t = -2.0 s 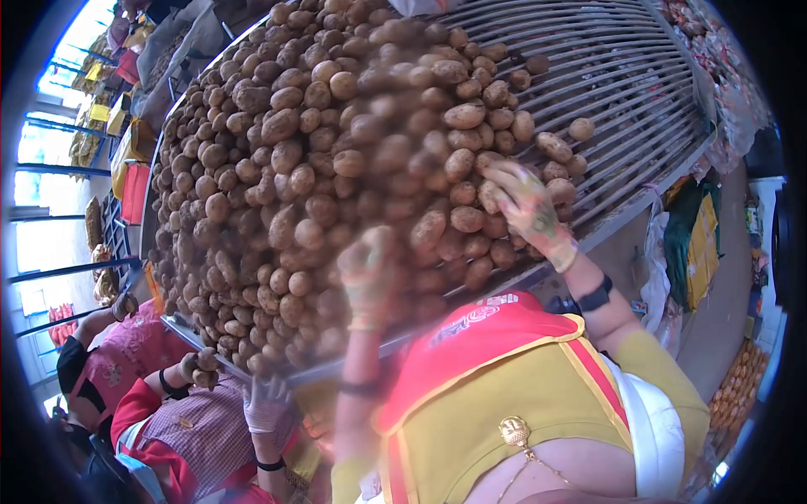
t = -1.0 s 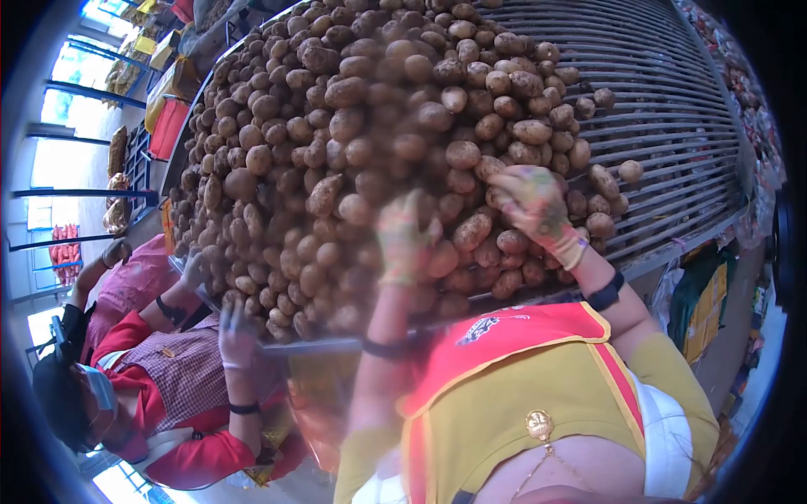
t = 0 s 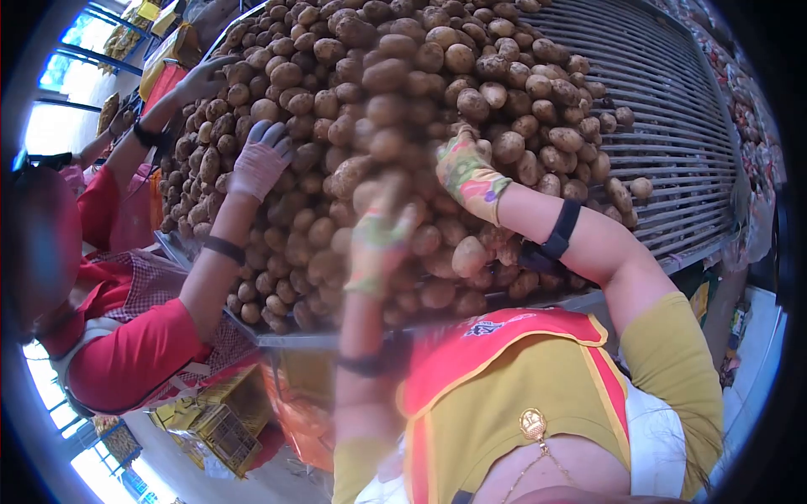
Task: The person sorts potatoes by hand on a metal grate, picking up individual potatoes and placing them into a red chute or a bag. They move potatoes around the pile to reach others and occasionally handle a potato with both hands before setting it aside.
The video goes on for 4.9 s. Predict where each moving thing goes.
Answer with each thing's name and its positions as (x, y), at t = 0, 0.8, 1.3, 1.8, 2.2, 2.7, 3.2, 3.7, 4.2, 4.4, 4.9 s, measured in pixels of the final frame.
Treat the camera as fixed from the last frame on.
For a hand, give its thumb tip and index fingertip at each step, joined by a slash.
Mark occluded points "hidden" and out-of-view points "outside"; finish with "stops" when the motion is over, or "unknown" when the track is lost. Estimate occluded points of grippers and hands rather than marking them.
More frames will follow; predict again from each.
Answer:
handful of brown potatoes: hidden hidden (550, 174) (584, 211) (566, 201) (525, 160) (373, 300) (426, 303) (396, 407) (375, 436) hidden
handful of brown potatoes: hidden hidden hidden hidden hidden hidden hidden (388, 109) (418, 182) (377, 364) hidden
left hand: (403, 208)/(392, 182) (433, 267)/(425, 248) (335, 256)/(322, 244) (443, 143)/(437, 125) (440, 164)/(444, 128) (465, 187)/(460, 165) (396, 284)/(396, 261) (389, 306)/(411, 269) (418, 406)/(400, 405) (385, 442)/(385, 439) (369, 460)/(363, 449)
right hand: (465, 166)/(460, 157) (458, 219)/(458, 199) (550, 187)/(550, 164) (598, 217)/(581, 191) (588, 179)/(557, 163) (535, 145)/(510, 131) (446, 90)/(430, 75) (406, 105)/(395, 94) (421, 151)/(381, 171) (359, 337)/(347, 357) (353, 450)/(356, 444)

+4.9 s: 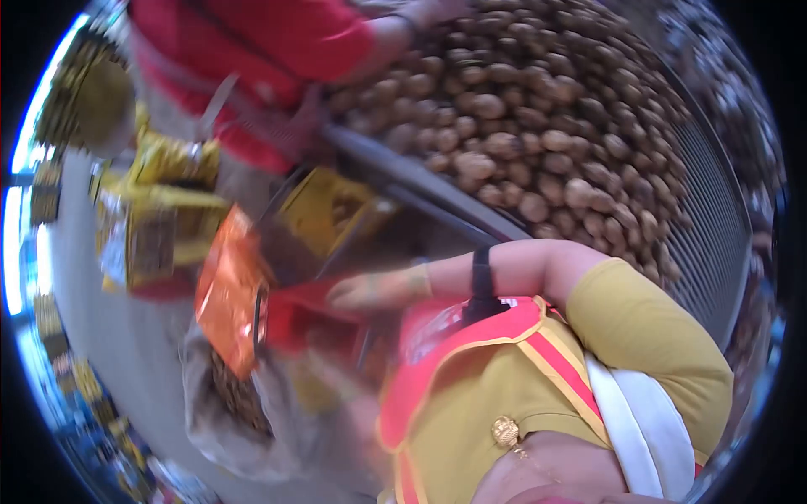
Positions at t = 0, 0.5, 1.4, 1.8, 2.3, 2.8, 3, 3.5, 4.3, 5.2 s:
handful of small potatoes: hidden hidden (435, 138) (390, 162) (455, 167) (476, 161) (411, 196) hidden hidden hidden
handful of dirty potatoes: hidden hidden (507, 125) (460, 126) (536, 121) (496, 121) (460, 184) hidden hidden hidden
left hand: (318, 341)/(319, 325) (537, 222)/(542, 199) (455, 140)/(440, 126) (369, 138)/(392, 146) (461, 176)/(458, 160) (445, 153)/(449, 157) (398, 173)/(438, 167) (328, 324)/(312, 311) (619, 298)/(634, 280) (649, 265)/(659, 252)
right hand: (340, 302)/(336, 303) (627, 266)/(617, 252) (517, 125)/(508, 114) (461, 137)/(459, 130) (532, 110)/(519, 114) (501, 96)/(476, 103) (436, 168)/(423, 174) (303, 272)/(294, 266) (639, 131)/(639, 118) (716, 146)/(718, 140)

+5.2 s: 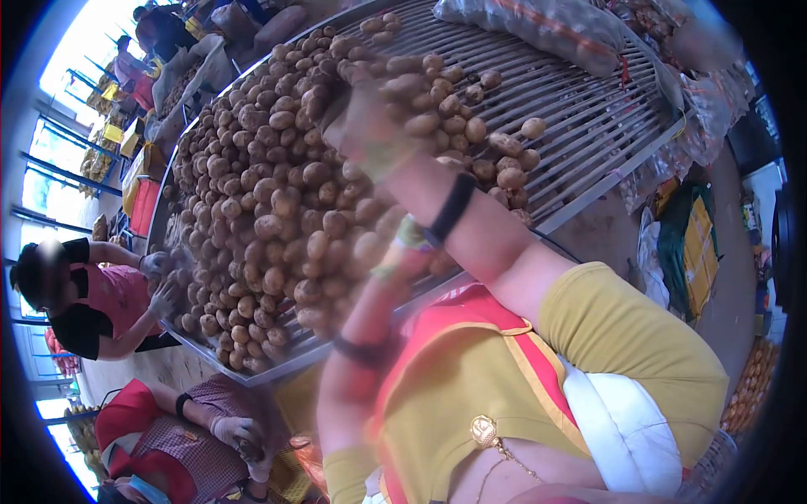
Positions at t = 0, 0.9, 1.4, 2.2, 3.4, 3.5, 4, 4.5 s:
handful of brown potatoes: hidden hidden hidden hidden hidden (328, 187) (339, 205) (297, 282)
left hand: (451, 230)/(451, 200) (349, 281)/(339, 268) (394, 197)/(375, 194) (360, 202)/(343, 192) (316, 189)/(319, 185) (332, 187)/(330, 181) (349, 204)/(352, 195) (274, 284)/(296, 253)
right hand: (345, 66)/(336, 63) (453, 208)/(435, 181) (424, 127)/(413, 111) (413, 193)/(411, 186) (398, 200)/(384, 186) (406, 195)/(395, 177) (300, 162)/(305, 148) (352, 196)/(353, 187)

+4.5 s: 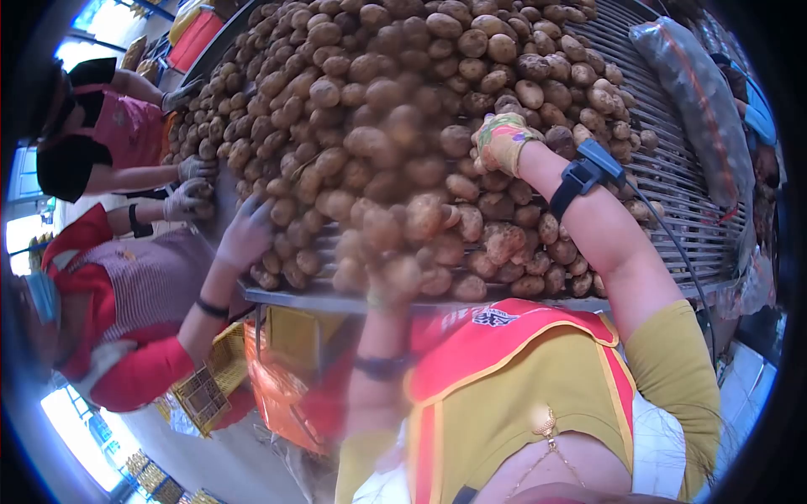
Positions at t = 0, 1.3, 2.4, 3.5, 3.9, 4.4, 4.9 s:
handful of brown potatoes: (396, 249) (446, 321) (365, 394) hidden hidden hidden hidden
handful of dirty potatoes: hidden (544, 220) (460, 345) hidden hidden hidden hidden
pair of large potatoes: hidden hidden hidden hidden hidden (460, 184) (465, 203)
left hand: (364, 239)/(407, 210) (424, 337)/(447, 310) (367, 379)/(371, 385) (486, 177)/(467, 158) (484, 190)/(480, 154) (454, 173)/(466, 158) (443, 174)/(476, 172)
right hand: (487, 167)/(488, 154) (542, 240)/(543, 224) (459, 348)/(444, 336) (498, 342)/(479, 324) (558, 234)/(552, 214) (515, 214)/(515, 189) (476, 168)/(475, 153)

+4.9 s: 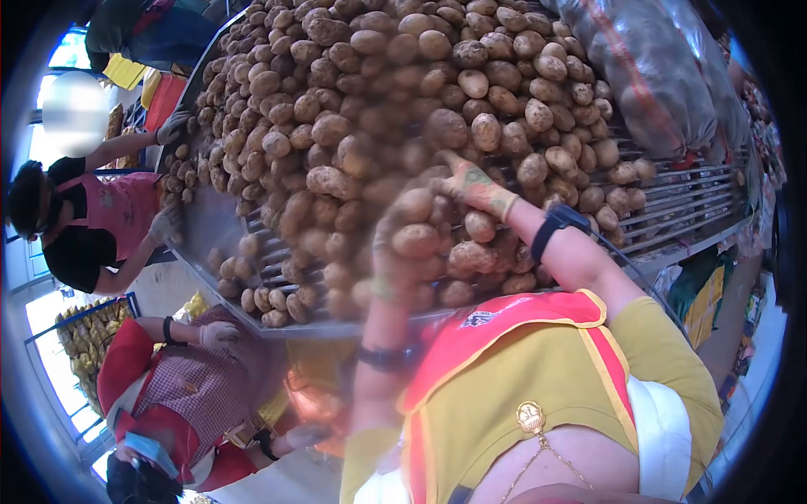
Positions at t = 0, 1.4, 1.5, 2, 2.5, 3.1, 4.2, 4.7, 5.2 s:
handful of oval potatoes: hidden hidden hidden hidden (402, 154) (375, 206) (342, 228) (349, 235) (283, 208)
left hand: (385, 203)/(421, 189) (386, 215)/(385, 198) (401, 199)/(398, 182) (444, 100)/(437, 80) (389, 149)/(392, 139) (367, 198)/(378, 188) (360, 229)/(347, 212) (362, 236)/(341, 215) (271, 204)/(278, 194)
right hand: (432, 178)/(431, 161) (465, 87)/(473, 76) (459, 87)/(469, 73) (481, 197)/(468, 183) (486, 86)/(498, 52) (353, 100)/(343, 75) (310, 124)/(310, 110) (342, 141)/(336, 121) (340, 198)/(334, 182)

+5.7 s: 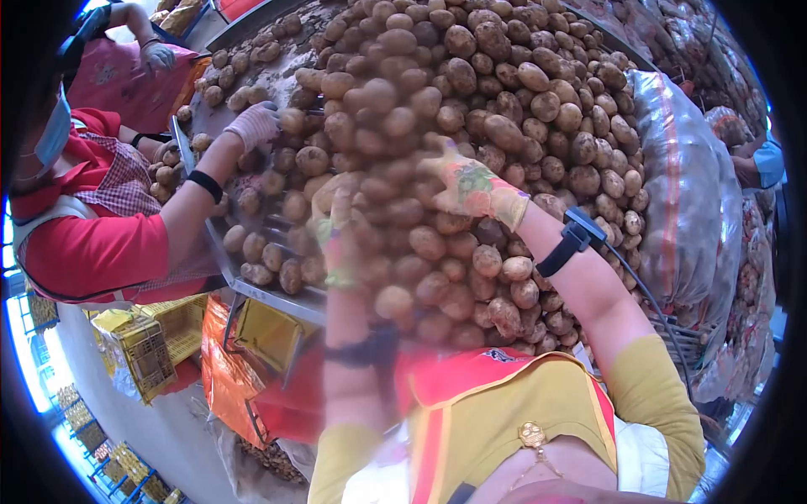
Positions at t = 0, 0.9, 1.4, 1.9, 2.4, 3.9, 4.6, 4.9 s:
handful of oval potatoes: (347, 202) (378, 199) (317, 207) (341, 204) (346, 203) hidden hidden hidden
left hand: (344, 184)/(344, 178) (394, 205)/(389, 197) (291, 211)/(331, 190) (335, 193)/(347, 176) (332, 175)/(356, 164) (285, 404)/(276, 398) (434, 328)/(435, 281) (409, 288)/(393, 244)
right hand: (427, 193)/(416, 166) (431, 205)/(433, 180) (432, 130)/(429, 113) (443, 160)/(433, 144) (404, 160)/(391, 157) (306, 376)/(309, 362) (519, 351)/(544, 308) (505, 326)/(525, 285)

